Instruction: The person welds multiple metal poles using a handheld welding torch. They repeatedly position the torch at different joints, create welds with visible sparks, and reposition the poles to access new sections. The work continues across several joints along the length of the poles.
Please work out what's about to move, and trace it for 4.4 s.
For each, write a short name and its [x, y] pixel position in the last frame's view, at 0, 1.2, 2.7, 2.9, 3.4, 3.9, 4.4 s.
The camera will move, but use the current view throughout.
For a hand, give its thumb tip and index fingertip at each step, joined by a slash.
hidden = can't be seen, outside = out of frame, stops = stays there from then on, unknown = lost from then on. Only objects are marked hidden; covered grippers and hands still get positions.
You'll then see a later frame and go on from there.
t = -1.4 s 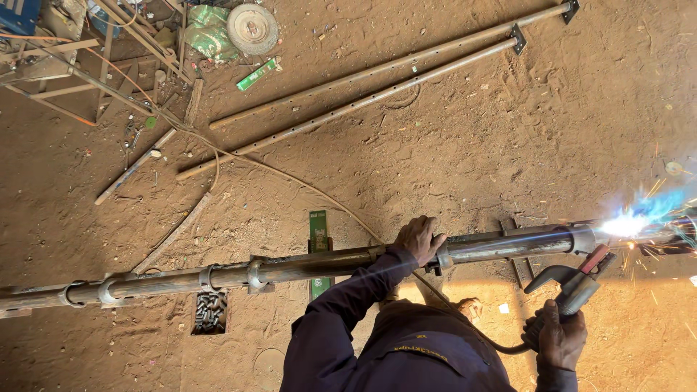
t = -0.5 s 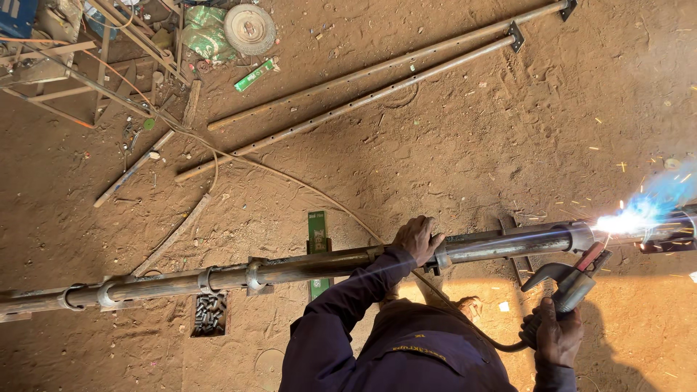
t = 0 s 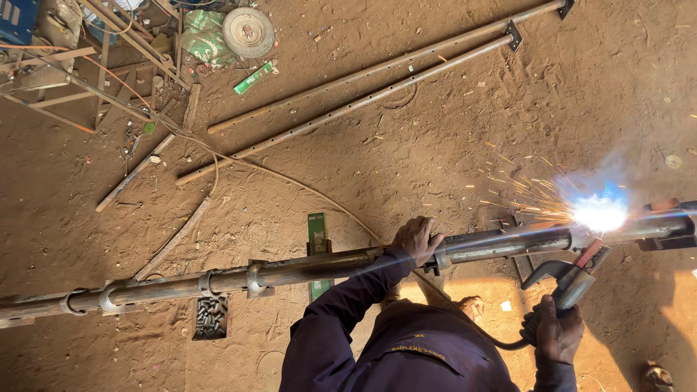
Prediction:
welding electrode holder: [571, 283] [602, 335] [550, 341] [528, 344] [495, 352] [478, 342] [476, 339]
long steel pole with collars: [376, 259] [416, 262] [412, 264] [407, 264] [410, 258] stops
left hand: [443, 234]/[431, 223] [440, 247]/[430, 227] [431, 273]/[432, 240] [430, 277]/[431, 243] [428, 271]/[428, 242] stops
right hand: [546, 296]/[544, 304] [577, 348]/[580, 345] [538, 387]/[553, 344] [515, 385]/[535, 351] [478, 386]/[500, 367] [463, 378]/[491, 344] [463, 379]/[488, 348]

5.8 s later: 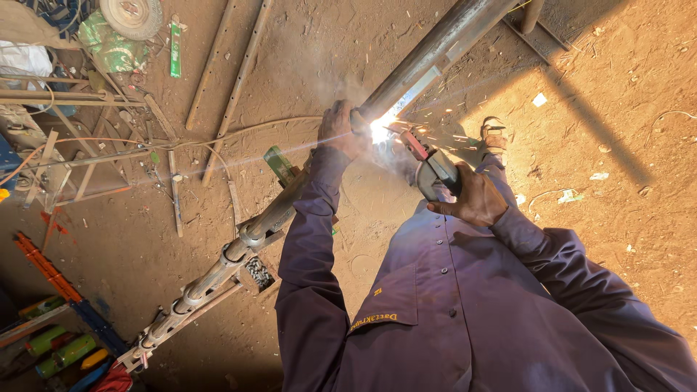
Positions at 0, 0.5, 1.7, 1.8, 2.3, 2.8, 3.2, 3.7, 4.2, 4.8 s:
welding electrode holder: [435, 168] [432, 168] [480, 126] [471, 129] [436, 145] stops
long steel pole with collars: [342, 133] [341, 133] [340, 149] stops
left hand: [358, 115]/[352, 108] [364, 129]/[353, 110] [369, 155]/[342, 140] [380, 170]/[352, 159] [453, 260]/[429, 253] [440, 238]/[424, 233] [446, 252]/[428, 248] stops
right hand: [430, 209]/[454, 176] [430, 208]/[456, 177] [483, 178]/[495, 104] [477, 179]/[484, 106] [446, 190]/[444, 119] stops

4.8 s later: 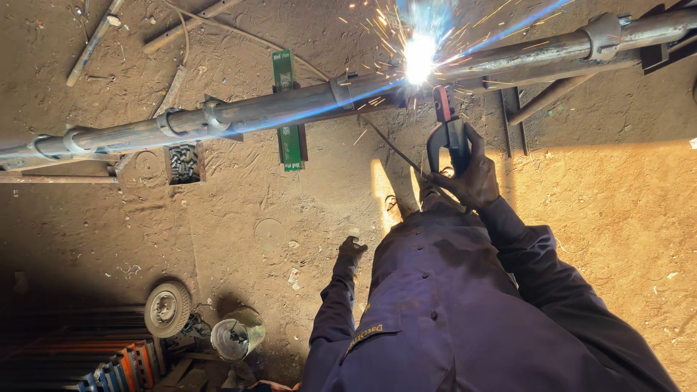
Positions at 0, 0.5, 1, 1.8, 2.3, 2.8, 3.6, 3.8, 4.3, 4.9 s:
welding electrode holder: [451, 134] [475, 132] [555, 54] [506, 31] [501, 36] [497, 37] [494, 39] [493, 42] [497, 43] [517, 64]
welding cable: [397, 150] [397, 150] [451, 193] [505, 198] [502, 205] [500, 206] [498, 209] [499, 209] [499, 210] [420, 165]
left hand: [374, 241]/[360, 232] [393, 215]/[382, 192] [434, 184]/[428, 180] [463, 182]/[453, 193] [466, 185]/[457, 194] [468, 183]/[455, 191] [469, 185]/[456, 196] [471, 182]/[456, 193] [467, 183]/[456, 186] [415, 173]/[404, 157]
right hand: [431, 178]/[471, 125] [447, 181]/[493, 124] [539, 120]/[567, 42] [521, 42]/[493, 24] [512, 45]/[489, 35] [510, 49]/[486, 35] [509, 51]/[483, 41] [508, 54]/[484, 39] [511, 58]/[486, 42] [501, 113]/[530, 47]

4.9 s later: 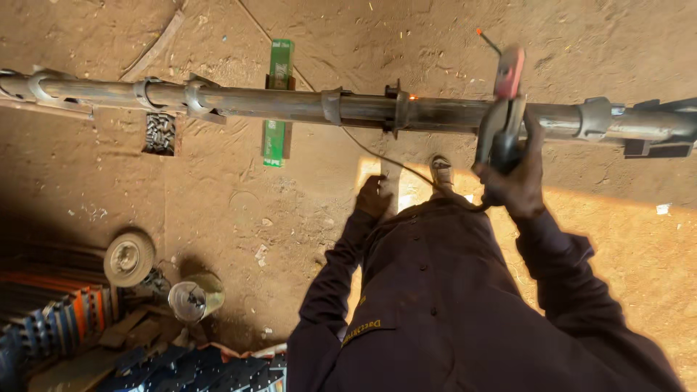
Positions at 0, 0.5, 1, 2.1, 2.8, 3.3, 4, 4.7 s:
welding electrode holder: [504, 125] [468, 183] [425, 152] [352, 176] [367, 177] [413, 190] [410, 182] [380, 146]
long steel pole with collars: [362, 109] [348, 109] [311, 104] [364, 116] [364, 116] [339, 104] [338, 102] [323, 104]
left hand: [392, 191]/[385, 173] [347, 121]/[346, 81] [298, 137]/[279, 111] [177, 108]/[168, 102] [252, 125]/[254, 118] [349, 99]/[355, 91] [347, 94]/[347, 86] [271, 108]/[257, 92]
right hand: [477, 170]/[520, 110] [437, 221]/[487, 175] [414, 195]/[437, 137] [332, 214]/[362, 170] [344, 212]/[385, 170] [383, 223]/[431, 185] [387, 219]/[427, 175] [374, 193]/[396, 132]

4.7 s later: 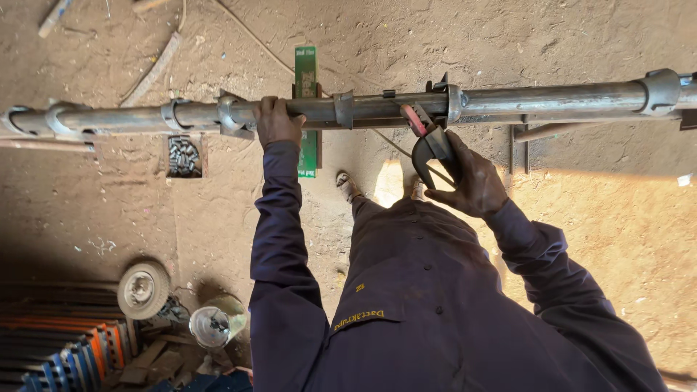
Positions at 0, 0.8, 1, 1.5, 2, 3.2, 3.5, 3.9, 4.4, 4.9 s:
welding electrode holder: [432, 146] [439, 143] [440, 152] [416, 187] [385, 175] [353, 150] stops
long steel pole with collars: [354, 110] [354, 113] [350, 111] [340, 111] [335, 112] [322, 115] stops
left hand: [302, 119]/[287, 105] [297, 117]/[285, 105] [302, 118]/[288, 105] [310, 122]/[288, 99] [306, 125]/[287, 101] [303, 135]/[303, 90] stops
right hand: [428, 194]/[451, 129] [431, 190]/[453, 124] [429, 191]/[460, 139] [403, 213]/[421, 190] [376, 203]/[399, 181] [331, 171]/[365, 168] [331, 170]/[365, 166] [331, 166]/[363, 160] stops

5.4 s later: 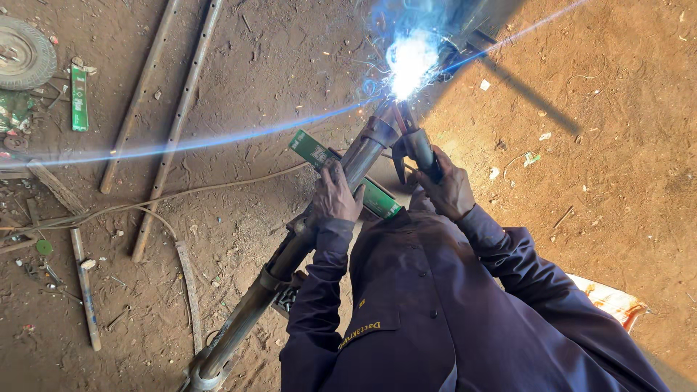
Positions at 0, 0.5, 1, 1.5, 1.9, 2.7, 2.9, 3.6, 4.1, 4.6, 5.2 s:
welding electrode holder: [415, 145] [415, 145] [415, 145] [414, 145] [413, 144] [457, 141] [478, 147] [505, 136] [495, 133] [478, 168] [533, 183]
long steel pole with collars: [362, 156] [361, 156] [361, 156] [362, 156] [361, 157] [364, 157] [362, 158] [363, 154] [353, 169] stops
left hand: [362, 186]/[334, 161] [362, 186]/[335, 160] [362, 186]/[334, 161] [362, 186]/[334, 161] [362, 186]/[335, 163] [363, 185]/[335, 161] [367, 182]/[336, 154] [414, 121]/[380, 99] [412, 214]/[396, 213] [400, 212]/[396, 211] [405, 206]/[385, 209]
right hand: [416, 175]/[429, 145] [416, 175]/[430, 145] [415, 175]/[428, 146] [415, 174]/[427, 146] [414, 175]/[428, 147] [451, 173]/[463, 158] [468, 175]/[479, 166] [515, 162]/[513, 150] [512, 147]/[500, 142] [497, 197]/[487, 154] [553, 215]/[536, 175]

